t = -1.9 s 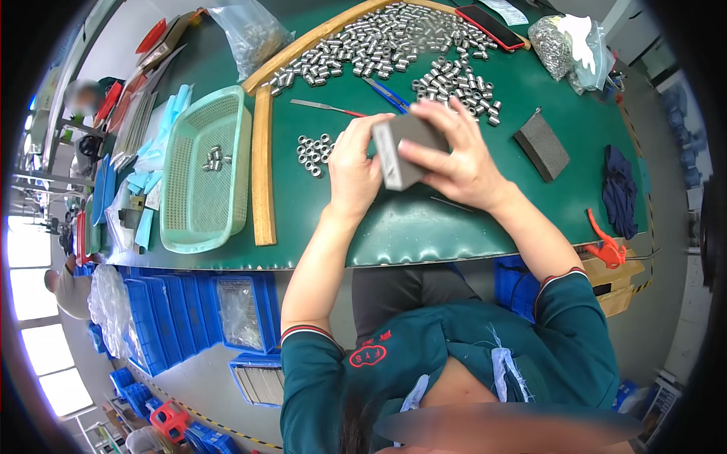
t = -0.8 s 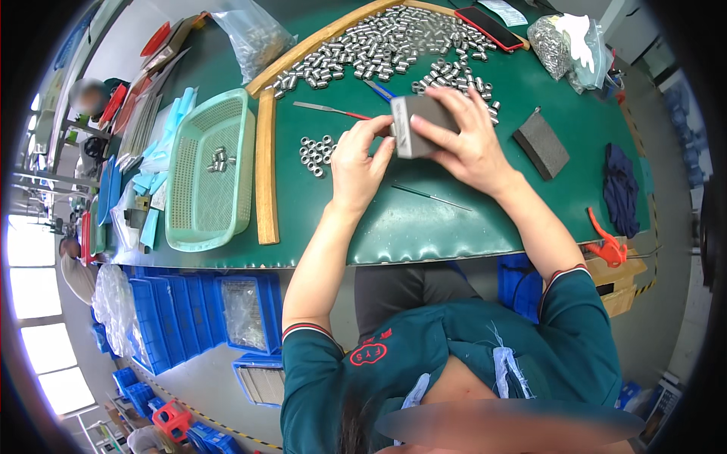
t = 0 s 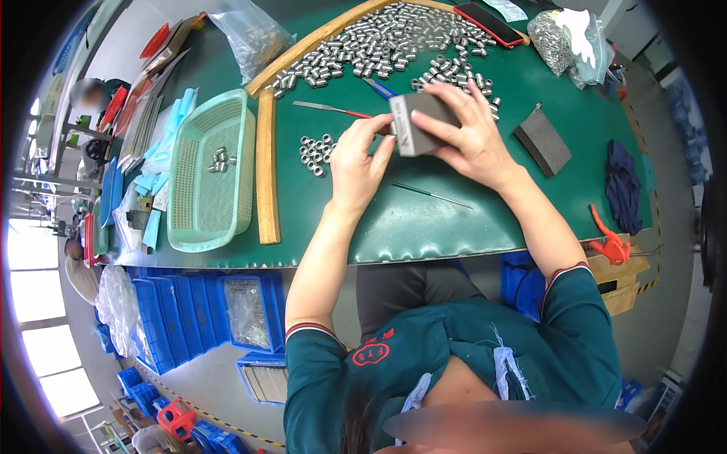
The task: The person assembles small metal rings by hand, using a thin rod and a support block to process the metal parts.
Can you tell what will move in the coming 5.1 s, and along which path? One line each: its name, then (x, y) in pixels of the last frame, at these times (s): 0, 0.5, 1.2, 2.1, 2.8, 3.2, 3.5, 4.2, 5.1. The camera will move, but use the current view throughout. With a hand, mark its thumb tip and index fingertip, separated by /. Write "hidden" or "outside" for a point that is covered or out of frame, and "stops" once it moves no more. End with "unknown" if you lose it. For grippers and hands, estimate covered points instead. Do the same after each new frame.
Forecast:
grey sanding block: (424, 123) (436, 108) (424, 120) (430, 112) (405, 153) (430, 120) (416, 136) (419, 133) (459, 89)
right hand: (433, 148)/(409, 116) (435, 141)/(424, 99) (433, 148)/(410, 111) (435, 143)/(412, 111) (424, 165)/(396, 141) (436, 148)/(415, 116) (429, 162)/(402, 136) (432, 157)/(406, 130) (457, 113)/(459, 69)

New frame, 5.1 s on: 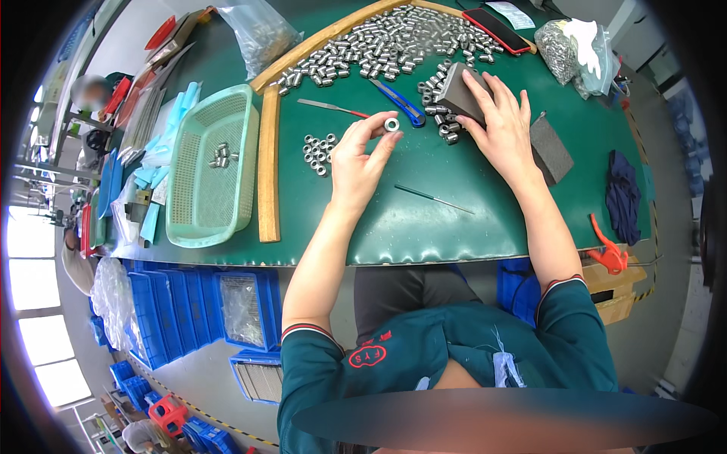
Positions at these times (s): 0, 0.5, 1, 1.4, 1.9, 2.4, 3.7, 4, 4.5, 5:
grey sanding block: (465, 93) (461, 101) (429, 99) (410, 122) (412, 123) (439, 96) (467, 98) stops
small metal ring: (392, 125) (389, 125) (392, 129) (389, 128) (385, 127) (380, 126) (276, 117) (246, 142) (208, 180) (208, 180)
thin green-handled needle file: (434, 199) (434, 199) (434, 199) (434, 199) (434, 199) (434, 199) (434, 199) (434, 199) (420, 192) (438, 215)
left hand: (398, 136)/(391, 115) (393, 133)/(388, 111) (387, 134)/(387, 116) (382, 142)/(386, 123) (379, 131)/(376, 114) (378, 127)/(376, 114) (290, 119)/(272, 109) (226, 165)/(213, 166) (335, 168)/(309, 173) (348, 138)/(349, 124)
right hand: (462, 117)/(466, 73) (450, 121)/(454, 79) (433, 143)/(434, 97) (424, 165)/(414, 123) (424, 170)/(419, 126) (446, 131)/(443, 94) (433, 133)/(432, 98) (420, 186)/(405, 149) (427, 184)/(410, 172) (429, 195)/(420, 186)

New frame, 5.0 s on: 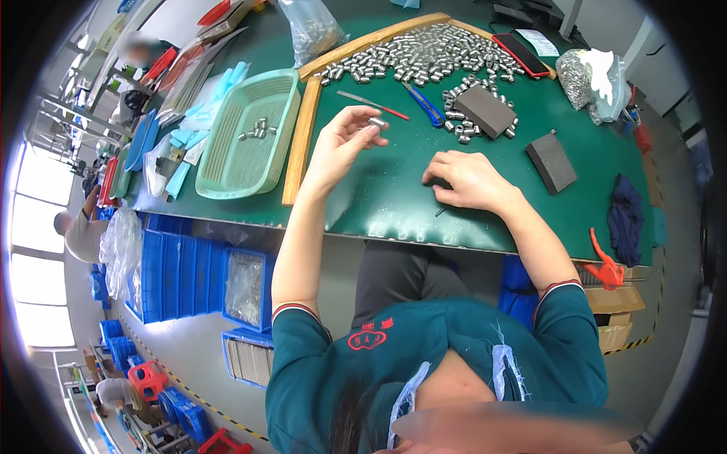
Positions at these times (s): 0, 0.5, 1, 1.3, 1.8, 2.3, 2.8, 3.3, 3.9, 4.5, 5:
small metal ring: (378, 124) (405, 105) (407, 112) (412, 115) (432, 133) (433, 137) (428, 128) (433, 136) (432, 135) (422, 125) (428, 131)
thin green-handled needle file: (445, 205) (447, 201) (453, 147) (448, 146) (478, 132) (472, 141) (497, 133) (478, 140) (481, 141) (479, 122) (475, 133)
left hand: (375, 125)/(377, 114) (412, 115)/(412, 97) (414, 120)/(408, 104) (418, 124)/(415, 105) (433, 143)/(433, 124) (436, 145)/(437, 129) (433, 139)/(433, 118) (436, 145)/(438, 125) (434, 144)/(435, 123) (427, 134)/(425, 112) (431, 139)/(429, 122)
right hand: (440, 190)/(433, 181) (448, 204)/(448, 198) (452, 148)/(445, 134) (447, 150)/(449, 142) (469, 139)/(483, 127) (455, 150)/(461, 140) (492, 139)/(503, 132) (458, 148)/(463, 141) (465, 144)/(475, 133) (473, 128)/(480, 115) (465, 141)/(476, 132)

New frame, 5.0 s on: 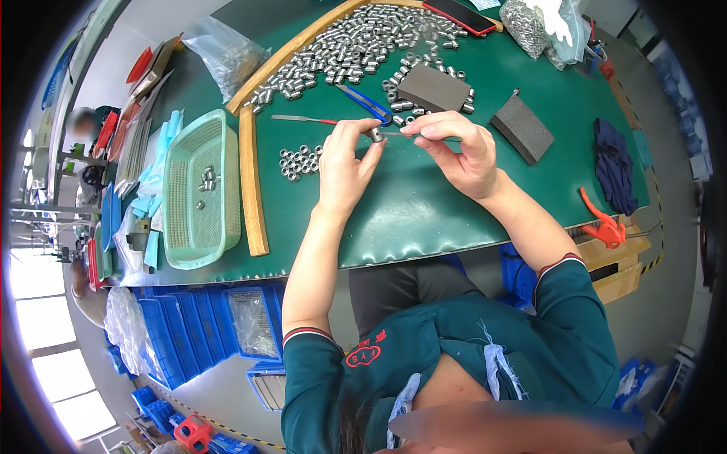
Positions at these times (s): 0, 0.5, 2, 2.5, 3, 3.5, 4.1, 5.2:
thin green-handled needle file: (425, 136) (426, 144) (452, 123) (441, 138) (428, 154) (435, 160) (434, 155) (429, 146)
left hand: (382, 141)/(374, 124) (380, 142)/(379, 125) (375, 138)/(372, 117) (390, 149)/(385, 129) (384, 149)/(375, 127) (384, 152)/(375, 133) (391, 154)/(383, 136) (386, 149)/(381, 128)
right hand: (418, 139)/(426, 130) (406, 148)/(409, 137) (448, 124)/(465, 107) (400, 151)/(401, 143) (422, 162)/(437, 158) (423, 164)/(438, 157) (419, 159)/(434, 150) (417, 149)/(429, 140)

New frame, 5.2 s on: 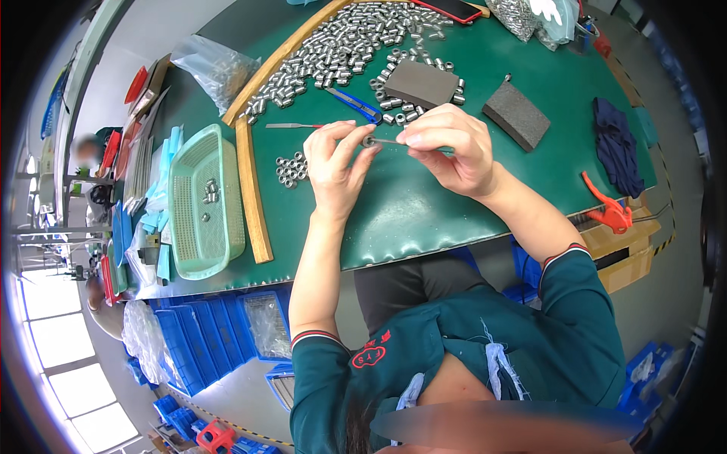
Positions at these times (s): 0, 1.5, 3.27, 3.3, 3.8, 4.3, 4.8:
small metal ring: (368, 142) (359, 129) (350, 129) (349, 129) (349, 129) (362, 139) (355, 133)
thin green-handled needle file: (413, 144) (414, 137) (443, 93) (441, 94) (422, 122) (412, 139) (435, 73)
left hand: (378, 149)/(370, 129) (367, 137)/(351, 122) (361, 138)/(348, 123) (357, 136)/(344, 122) (355, 137)/(342, 120) (377, 147)/(363, 126) (369, 140)/(357, 119)
right hand: (404, 148)/(412, 138) (411, 145)/(424, 133) (464, 92)/(465, 80) (465, 87)/(464, 76) (422, 126)/(433, 114) (412, 143)/(425, 131) (460, 59)/(454, 55)

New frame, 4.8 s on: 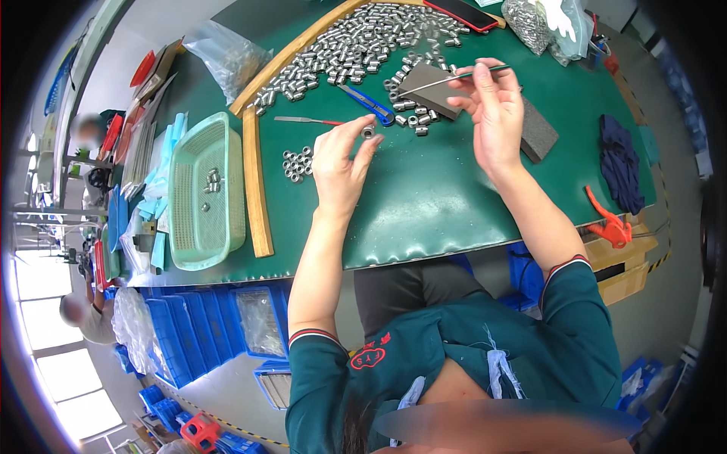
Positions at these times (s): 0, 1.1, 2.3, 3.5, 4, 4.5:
small metal ring: (368, 132) (377, 142) (366, 134) (393, 140) (396, 139) (380, 130)
thin green-handled needle file: (453, 78) (437, 152) (427, 179) hidden (426, 179) (426, 179)
left hand: (381, 139)/(371, 118) (389, 151)/(381, 128) (382, 142)/(371, 128) (407, 155)/(391, 118) (398, 155)/(388, 120) (384, 144)/(373, 122)
right hand: (479, 67)/(473, 63) (429, 155)/(444, 146) (391, 143)/(392, 150) (401, 129)/(384, 147) (400, 133)/(389, 144) (419, 103)/(434, 72)

